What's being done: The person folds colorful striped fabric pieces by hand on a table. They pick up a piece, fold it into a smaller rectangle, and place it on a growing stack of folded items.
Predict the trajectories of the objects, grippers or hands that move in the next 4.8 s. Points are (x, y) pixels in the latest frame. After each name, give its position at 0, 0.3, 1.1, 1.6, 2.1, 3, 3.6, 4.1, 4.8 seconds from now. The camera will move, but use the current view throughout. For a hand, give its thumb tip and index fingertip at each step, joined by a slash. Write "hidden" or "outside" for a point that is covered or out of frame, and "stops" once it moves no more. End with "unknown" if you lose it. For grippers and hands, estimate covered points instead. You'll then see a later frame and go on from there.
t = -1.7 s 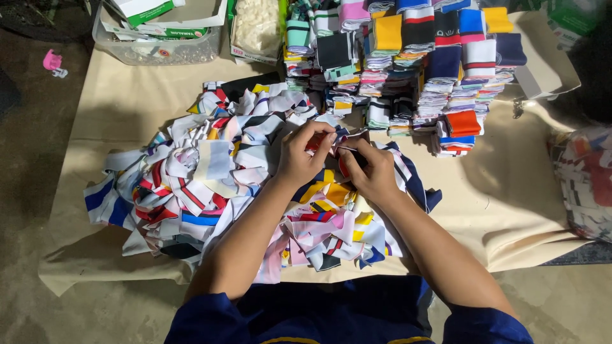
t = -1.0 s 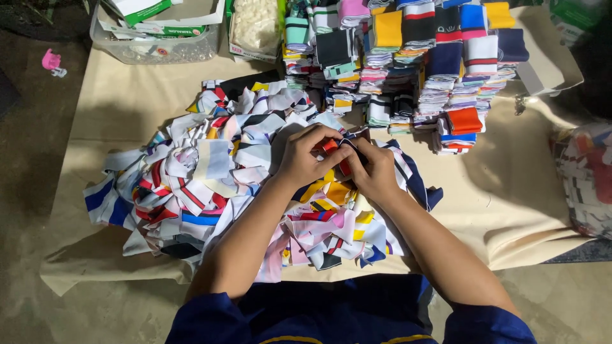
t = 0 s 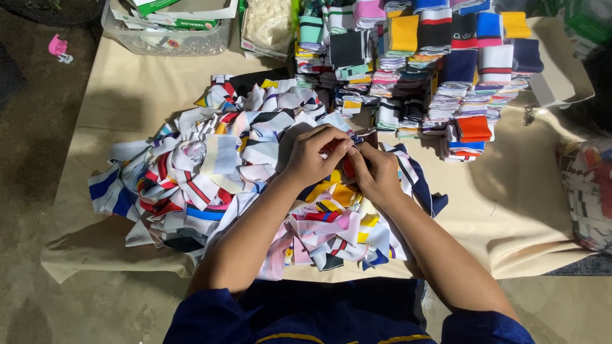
navy and red-orange striped fabric strip: (348, 151) (350, 148) (349, 149) (352, 149) (353, 150) (353, 151) (384, 138) (358, 149) (356, 144)
left hand: (350, 141)/(349, 142) (350, 140)/(350, 142) (349, 138)/(349, 143) (349, 139)/(349, 143) (349, 139)/(349, 143) (352, 146)/(354, 137) (328, 121)/(327, 124) (347, 137)/(343, 148) (352, 140)/(341, 156)
right hand: (352, 149)/(352, 164) (352, 149)/(351, 163) (352, 149)/(350, 161) (352, 149)/(350, 162) (351, 150)/(351, 162) (359, 149)/(350, 146) (404, 126)/(403, 121) (358, 147)/(364, 117) (363, 142)/(370, 123)

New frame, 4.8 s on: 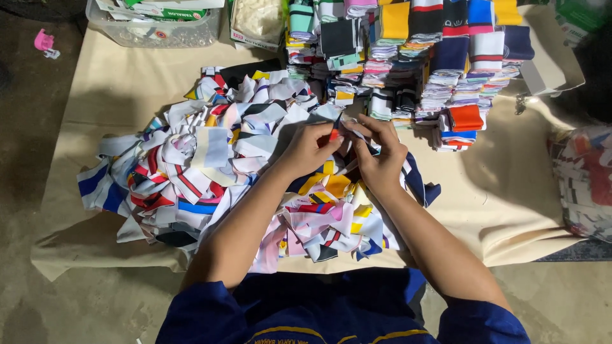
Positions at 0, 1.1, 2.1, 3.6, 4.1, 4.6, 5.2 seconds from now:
navy and red-orange striped fabric strip: (348, 137) (345, 143) (311, 123) (345, 130) (359, 126) (369, 152) (378, 156)
left hand: (344, 133)/(333, 148) (343, 134)/(341, 141) (240, 77)/(250, 92) (249, 87)/(251, 85) (265, 103)/(267, 100) (289, 126)/(294, 113) (309, 142)/(310, 131)
right hand: (355, 134)/(362, 115) (350, 135)/(356, 128) (367, 158)/(360, 165) (434, 157)/(444, 136) (459, 140)/(455, 143) (457, 165)/(455, 163) (455, 166)/(457, 160)

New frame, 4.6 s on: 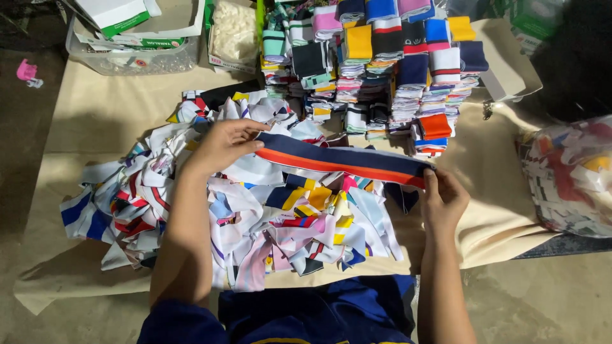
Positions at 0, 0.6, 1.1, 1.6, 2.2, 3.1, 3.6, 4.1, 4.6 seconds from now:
navy and red-orange striped fabric strip: (342, 163) (351, 166) (305, 154) (301, 157) (291, 153) (362, 140) (371, 145) (346, 154) (288, 150)
left hand: (262, 143)/(267, 131) (283, 157)/(284, 147) (290, 153)/(287, 153) (288, 149)/(291, 150) (275, 139)/(274, 136) (264, 133)/(252, 109) (275, 144)/(274, 134) (272, 141)/(259, 147) (272, 142)/(270, 141)
right hand: (428, 170)/(426, 168) (425, 172)/(426, 166) (325, 164)/(313, 139) (308, 150)/(305, 145) (311, 152)/(308, 143) (470, 141)/(470, 142) (472, 146)/(474, 146) (428, 142)/(430, 141) (295, 139)/(298, 134)

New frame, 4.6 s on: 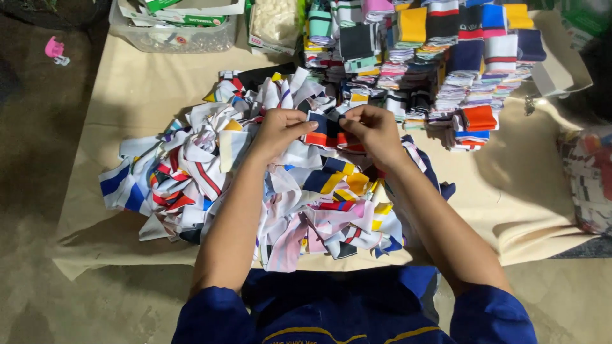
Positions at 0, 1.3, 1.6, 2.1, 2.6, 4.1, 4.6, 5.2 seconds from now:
navy and red-orange striped fabric strip: (332, 133) (329, 132) (349, 133) (358, 135) (350, 139) (340, 133) (348, 130) (351, 135)
left hand: (317, 124)/(313, 123) (319, 122)/(318, 126) (318, 123)/(317, 127) (340, 131)/(343, 134) (338, 129)/(347, 126) (324, 114)/(333, 113) (331, 126)/(341, 124) (333, 125)/(340, 125)
right hand: (340, 121)/(343, 117) (348, 136)/(342, 127) (413, 119)/(414, 108) (359, 149)/(359, 114) (365, 146)/(360, 139) (339, 164)/(342, 126) (362, 133)/(360, 127) (370, 140)/(370, 132)

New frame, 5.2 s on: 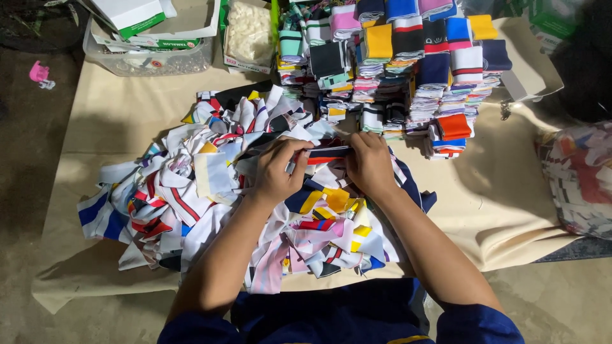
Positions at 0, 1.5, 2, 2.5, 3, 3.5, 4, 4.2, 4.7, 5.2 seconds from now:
navy and red-orange striped fabric strip: (327, 154) (327, 150) (327, 151) (327, 151) (327, 150) (323, 143) (331, 134) (333, 135) (318, 139) (302, 146)
left hand: (305, 148)/(312, 147) (295, 142)/(302, 143) (295, 142)/(302, 143) (294, 143)/(301, 144) (295, 144)/(302, 144) (282, 135)/(288, 133) (280, 132)/(280, 128) (286, 133)/(285, 131) (267, 128)/(267, 126) (263, 128)/(262, 124)
right hand: (350, 155)/(349, 149) (352, 157)/(354, 147) (351, 158)/(352, 147) (351, 158)/(352, 147) (351, 158)/(352, 147) (352, 154)/(357, 147) (375, 135)/(374, 131) (375, 131)/(375, 111) (353, 143)/(356, 136) (333, 164)/(335, 165)

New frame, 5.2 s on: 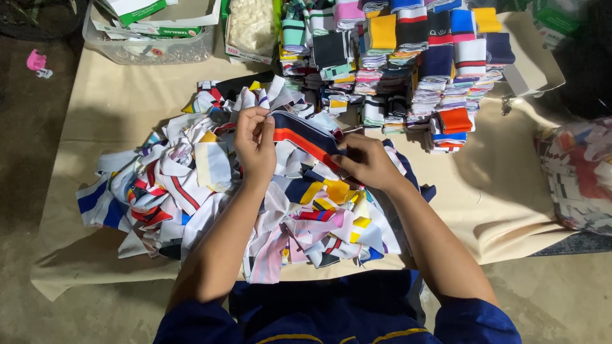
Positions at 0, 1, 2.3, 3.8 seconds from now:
navy and red-orange striped fabric strip: (306, 138) (311, 134) (328, 157) (322, 156)
left hand: (267, 118)/(266, 114) (264, 117)/(263, 114) (320, 155)/(321, 144) (314, 150)/(319, 144)
right hand: (336, 156)/(338, 158) (348, 145)/(353, 145) (332, 153)/(339, 145) (331, 155)/(328, 140)

